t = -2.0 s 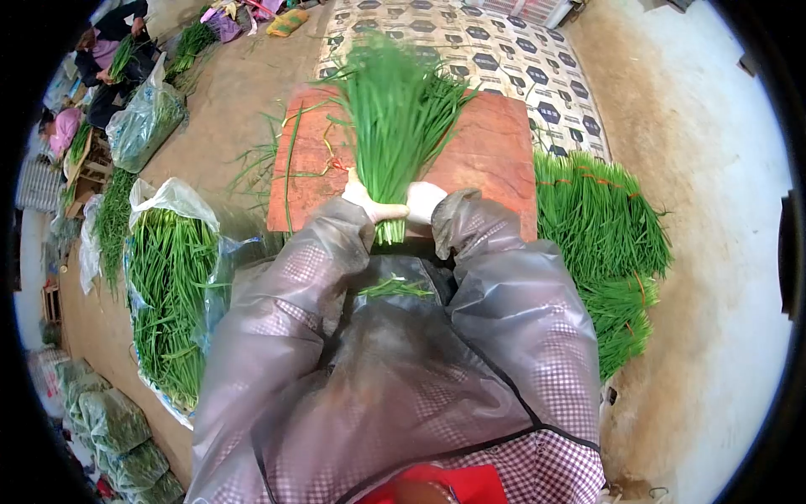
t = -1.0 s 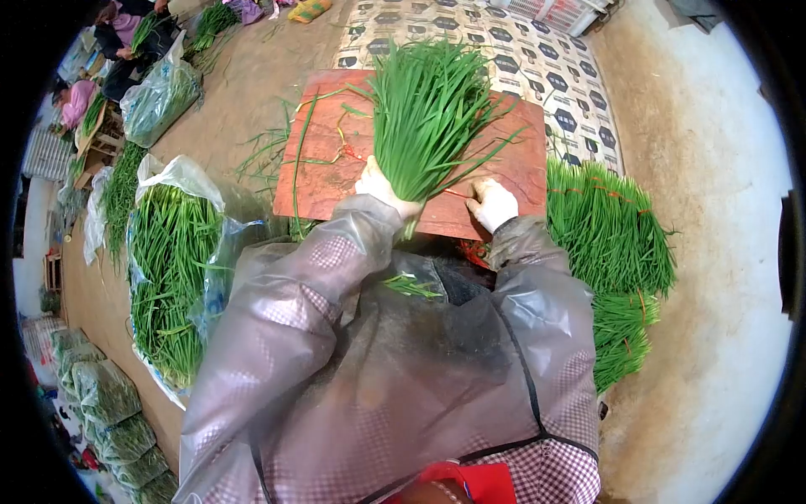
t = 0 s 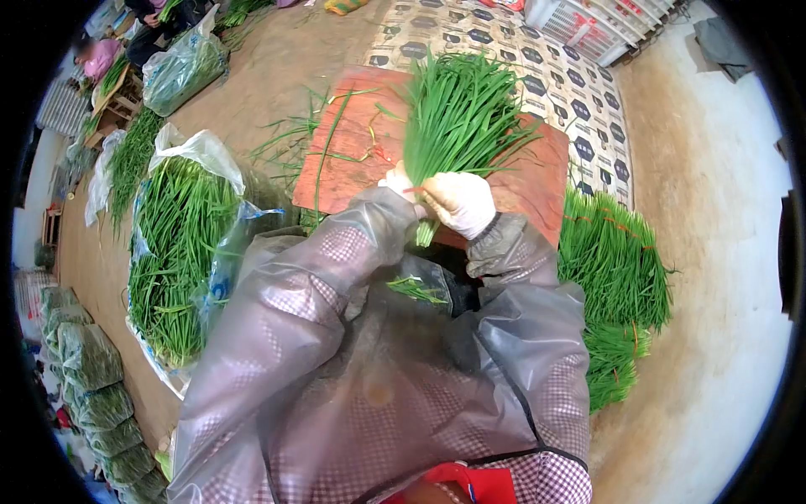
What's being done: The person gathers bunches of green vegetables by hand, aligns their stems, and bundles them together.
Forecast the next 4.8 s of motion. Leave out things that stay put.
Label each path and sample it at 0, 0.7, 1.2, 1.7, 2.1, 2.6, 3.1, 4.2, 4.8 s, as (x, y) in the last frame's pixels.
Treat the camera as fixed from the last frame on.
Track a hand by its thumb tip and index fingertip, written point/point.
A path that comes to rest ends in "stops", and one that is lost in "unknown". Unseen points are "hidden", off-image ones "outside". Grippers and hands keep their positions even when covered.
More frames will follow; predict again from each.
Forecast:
bundle of green chives: (456, 129) (442, 122) (442, 122) (442, 122) (442, 122) (442, 122) (434, 121) (455, 161) (430, 176)
red tying string: (413, 190) (380, 157) (385, 154) (385, 156) (383, 160) (381, 162) (389, 171) hidden hidden
left hand: (428, 216)/(401, 168) (379, 166)/(380, 158) (384, 154)/(387, 155) (387, 159)/(387, 158) (383, 158)/(385, 159) (380, 152)/(374, 153) (419, 208)/(409, 171) (398, 189)/(386, 165) (395, 222)/(381, 154)
right hand: (425, 197)/(427, 193) (392, 158)/(396, 158) (392, 165)/(394, 166) (391, 165)/(393, 163) (389, 165)/(391, 162) (389, 161)/(388, 156) (391, 165)/(393, 166) (363, 154)/(359, 156) (373, 150)/(371, 158)

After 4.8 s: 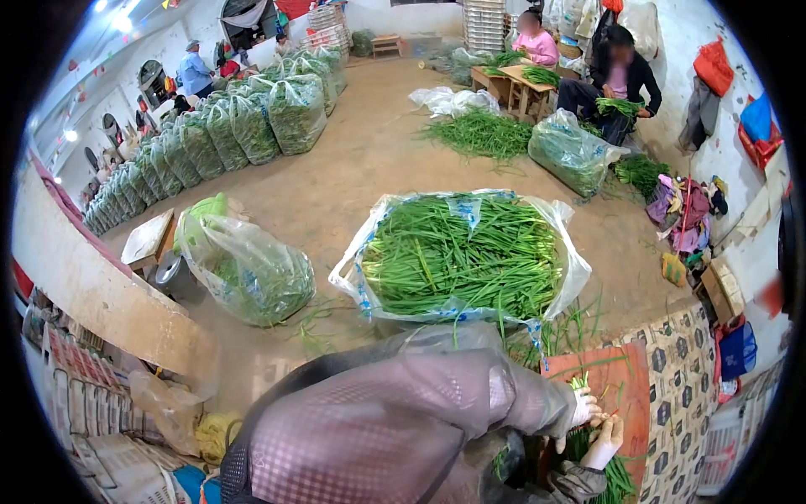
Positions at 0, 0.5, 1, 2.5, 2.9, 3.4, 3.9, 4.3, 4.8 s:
bundle of green chives: (597, 456) (580, 459) (578, 474) (572, 469) (571, 458) (572, 465) (570, 456) (575, 463) outside
red tying string: hidden (588, 419) hidden (562, 427) (561, 427) (560, 429) (562, 429) (564, 431) outside
left hand: (556, 448)/(599, 414) (578, 420)/(591, 412) (560, 423)/(572, 418) (540, 419)/(588, 404) (540, 417)/(586, 403) (541, 418)/(586, 402) (542, 417)/(586, 403) (543, 418)/(590, 402) (548, 402)/(585, 370)
right hand: (610, 417)/(605, 418) (617, 415)/(611, 414) (554, 432)/(553, 429) (645, 486)/(640, 488) (608, 473)/(604, 480) (630, 481)/(627, 480) (641, 455)/(658, 449) (559, 461)/(596, 435) outside

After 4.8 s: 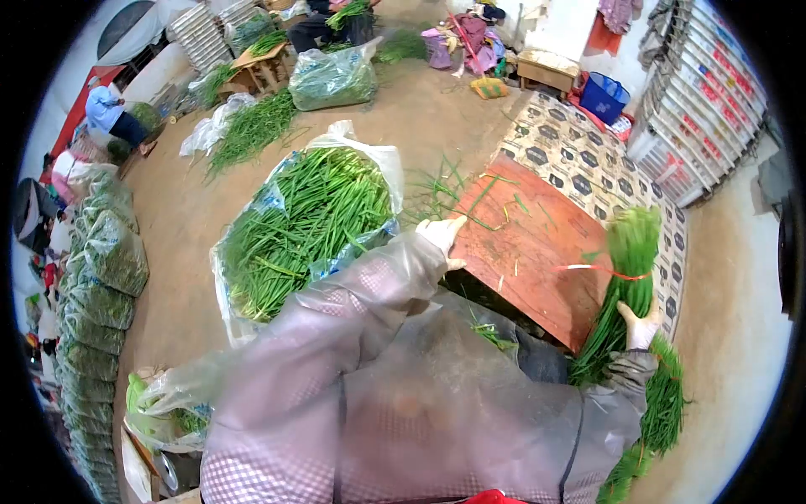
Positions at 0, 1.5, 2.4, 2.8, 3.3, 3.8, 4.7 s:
bundle of green chives: (626, 296) (637, 422) (645, 381) stops
red tying string: (620, 273) (654, 397) hidden hidden hidden hidden hidden
left hand: (460, 264)/(463, 217) (463, 303)/(478, 273) (444, 303)/(445, 269) (407, 295)/(406, 262) (341, 283)/(336, 256) (347, 292)/(344, 265) (356, 299)/(354, 270)
right hand: (619, 306)/(642, 284) (636, 418)/(649, 422) (538, 383)/(549, 377) (537, 371)/(546, 363) (496, 289)/(502, 276) (494, 266)/(497, 255) (579, 253)/(573, 245)

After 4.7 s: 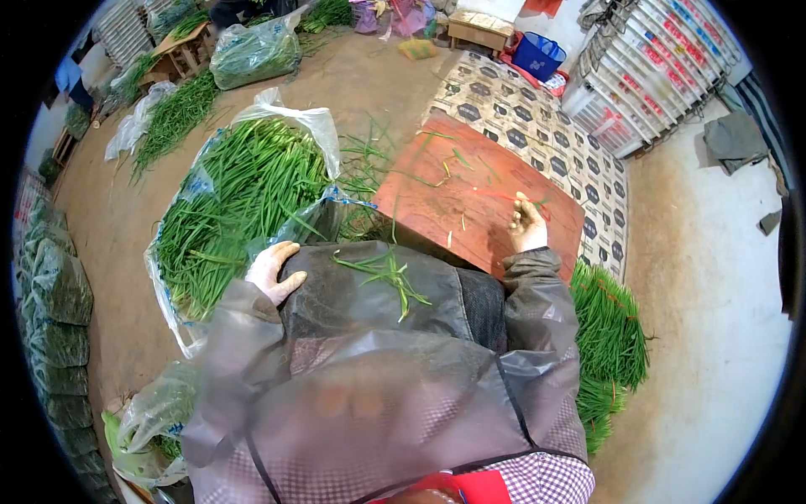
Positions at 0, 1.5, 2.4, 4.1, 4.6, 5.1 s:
red tying string: (501, 197) (440, 209) stops
handful of green chives: hidden (302, 191) (298, 178) (243, 203) (254, 205) (273, 198)
left hand: (304, 277)/(297, 246) (304, 192)/(287, 165) (287, 198)/(270, 163) (246, 199)/(252, 174) (267, 215)/(269, 185) (282, 205)/(275, 174)
right hand: (529, 202)/(521, 195) (339, 150)/(334, 157) (349, 146)/(345, 155) (234, 223)/(226, 168) (234, 227)/(228, 181) (306, 151)/(283, 140)

